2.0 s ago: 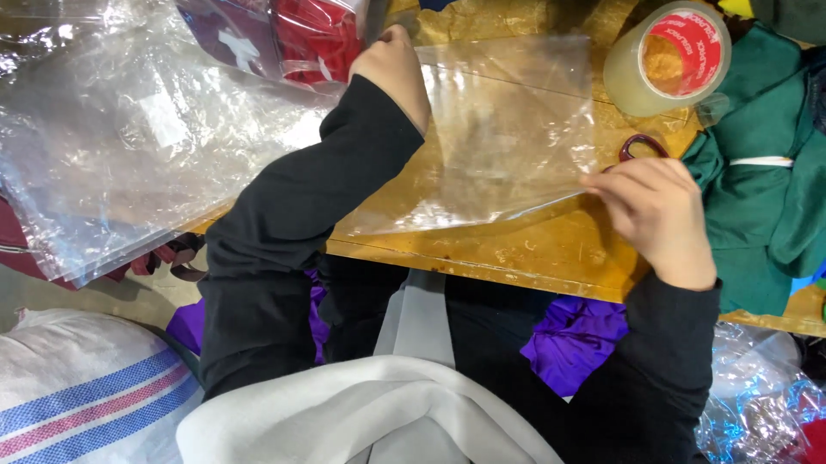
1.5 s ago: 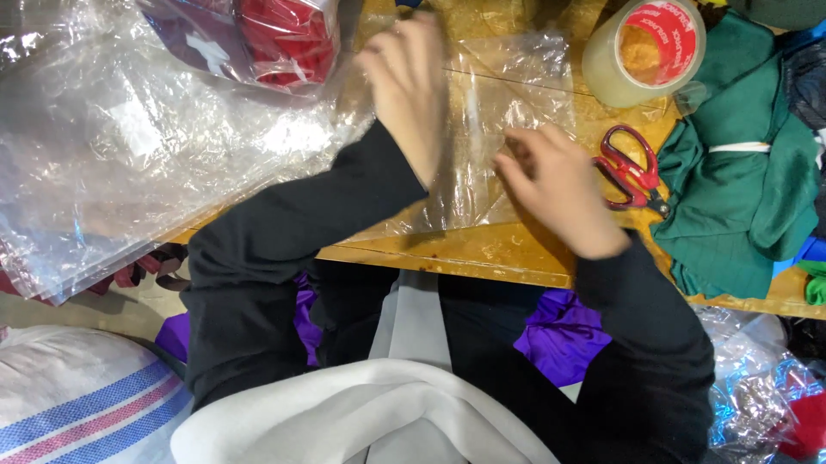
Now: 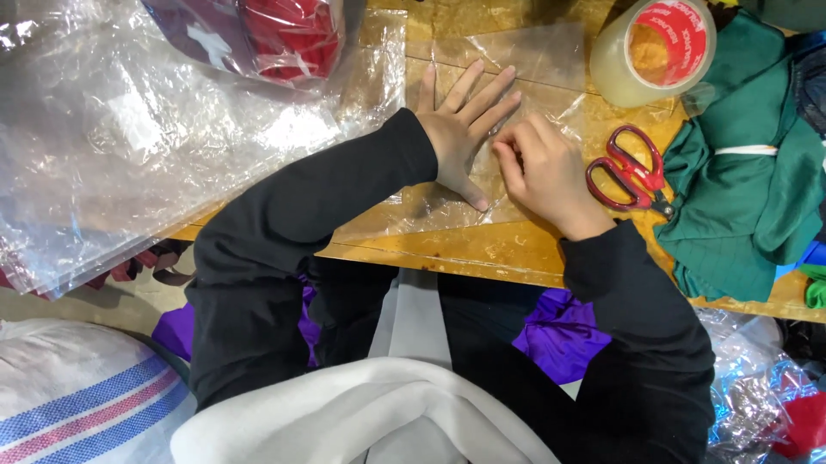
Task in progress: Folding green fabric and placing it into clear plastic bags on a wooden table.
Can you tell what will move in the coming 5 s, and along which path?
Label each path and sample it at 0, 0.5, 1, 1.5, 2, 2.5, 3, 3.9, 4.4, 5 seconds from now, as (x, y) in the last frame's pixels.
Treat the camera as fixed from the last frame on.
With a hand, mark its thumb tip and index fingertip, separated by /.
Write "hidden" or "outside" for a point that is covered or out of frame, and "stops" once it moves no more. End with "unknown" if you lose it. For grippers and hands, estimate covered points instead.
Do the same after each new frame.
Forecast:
clear plastic bag: (462, 142) (459, 142) (460, 147) (462, 149) (461, 148) (467, 145) (454, 158) (468, 157) (550, 138) (503, 129)
left hand: (483, 217)/(519, 96) (483, 218)/(517, 97) (493, 197)/(516, 104) (516, 129)/(530, 113) (506, 104)/(520, 101) (468, 131)/(498, 73) (465, 151)/(497, 60) (457, 100)/(474, 43) unknown
right hand: (500, 143)/(505, 149) (501, 186)/(507, 191) (519, 151)/(529, 134) (519, 147)/(546, 131) (521, 143)/(518, 141) (562, 33)/(548, 29) (544, 18)/(542, 6) (542, 96)/(560, 65) (731, 77)/(721, 76) (662, 138)/(660, 124)

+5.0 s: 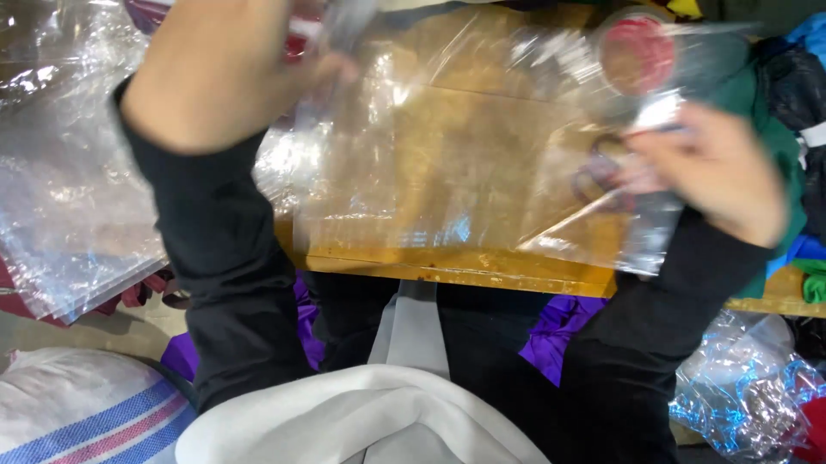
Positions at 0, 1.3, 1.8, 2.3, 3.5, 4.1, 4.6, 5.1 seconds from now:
clear plastic bag: (484, 142) (461, 200) stops
green fabric bundle: (738, 110) (738, 110) (770, 158) (795, 196) (573, 111) (488, 110) (520, 113) (506, 109)
loose green fabric piece: hidden hidden hidden (752, 123) (694, 170) (752, 172) (816, 175) (816, 175)
white fabric tie strip: (722, 150) (722, 150) hidden hidden (540, 160) (514, 100) (512, 116) (497, 109)
left hand: (353, 61)/(306, 44) (405, 163)/(486, 114) (408, 168)/(486, 116) (411, 170)/(489, 113) (556, 184)/(555, 104) (516, 83)/(534, 63) (491, 134)/(504, 34) (479, 147)/(456, 94)
right hand: (639, 143)/(636, 130) (696, 148)/(773, 131) unknown

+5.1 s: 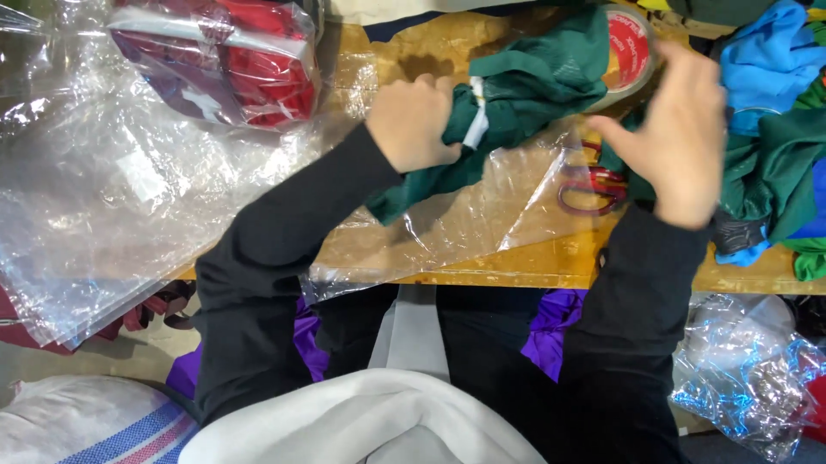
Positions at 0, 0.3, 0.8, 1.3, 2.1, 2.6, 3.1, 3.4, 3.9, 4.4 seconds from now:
green fabric bundle: (488, 110) (464, 125) (407, 104) (433, 122) (433, 129) (437, 127) (437, 127) (435, 128) (465, 136) (457, 146)
white fabric tie strip: (479, 111) (456, 122) (397, 101) (425, 119) (423, 129) (426, 127) (425, 128) (425, 129) (455, 151) (454, 156)
roll of clear packing tape: (617, 52) (612, 52) (642, 56) stops
left hand: (465, 149)/(439, 99) (433, 153)/(423, 107) (366, 137)/(348, 93) (394, 144)/(400, 90) (419, 148)/(411, 91) (423, 154)/(416, 96) (425, 157)/(416, 93) (425, 162)/(415, 95) (452, 176)/(450, 110) (436, 174)/(429, 144)
right hand: (591, 123)/(661, 48) (591, 95)/(654, 24) (612, 106)/(691, 45) (677, 86)/(732, 36) (670, 119)/(668, 132) (649, 111)/(669, 94) (654, 92)/(697, 94) (627, 127)/(675, 117) (475, 173)/(465, 165) (457, 163)/(464, 153)

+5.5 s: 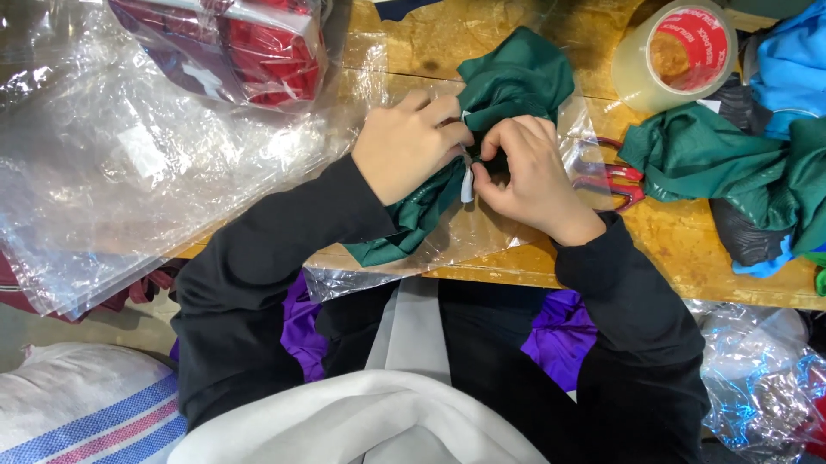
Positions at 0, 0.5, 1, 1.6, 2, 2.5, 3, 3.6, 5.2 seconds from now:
green fabric bundle: (465, 142) (453, 142) (458, 135) (464, 136) (477, 139) (476, 134) (481, 139) (471, 123) (514, 76)
white fabric tie strip: (466, 161) (456, 107) (522, 160) (523, 215) (523, 215) (580, 182) (611, 172) (667, 153) (667, 153)
left hand: (461, 143)/(455, 140) (425, 87)/(428, 87) (449, 107)/(398, 35) (393, 96)/(427, 75) (432, 184)/(431, 93) (467, 203)/(469, 210) (433, 147)/(418, 87) (421, 106)/(417, 81) outside
right hand: (477, 165)/(486, 157) (474, 157)/(496, 161) (551, 141)/(556, 152) (542, 102)/(532, 85) (556, 190)/(561, 193) (600, 204)/(614, 204) unknown

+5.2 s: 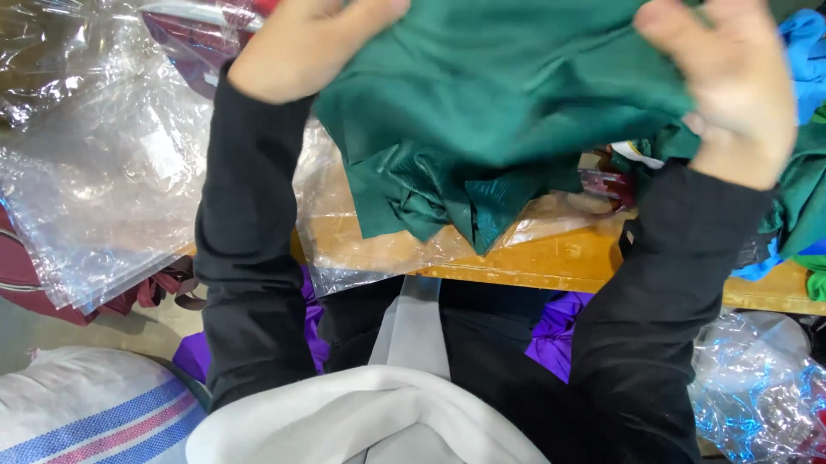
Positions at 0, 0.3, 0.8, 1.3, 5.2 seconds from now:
green fabric bundle: (503, 90) (475, 160) (479, 148) (477, 135) (567, 65)
left hand: outside (439, 137)/(399, 75) (448, 82)/(425, 64) (431, 62)/(422, 45) (332, 104)/(380, 97)
right hand: (645, 12)/outside (522, 115)/(532, 89) (538, 74)/(536, 62) (559, 58)/(552, 42) (713, 173)/(702, 129)

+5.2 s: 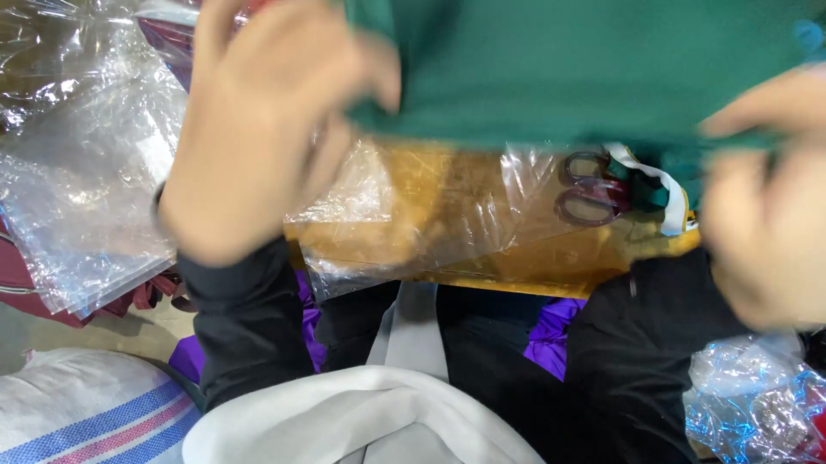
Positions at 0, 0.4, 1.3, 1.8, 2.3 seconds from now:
green fabric bundle: (568, 64) (466, 138) (489, 84) (490, 116) (470, 123)
left hand: (327, 103)/(376, 97) (406, 231)/(401, 212) outside/(371, 1) (412, 142)/(415, 116) (407, 161)/(398, 152)
right hand: (714, 174)/(704, 130) (541, 198)/(540, 197) (595, 142)/(578, 117) (588, 178)/(597, 146) (551, 191)/(566, 173)

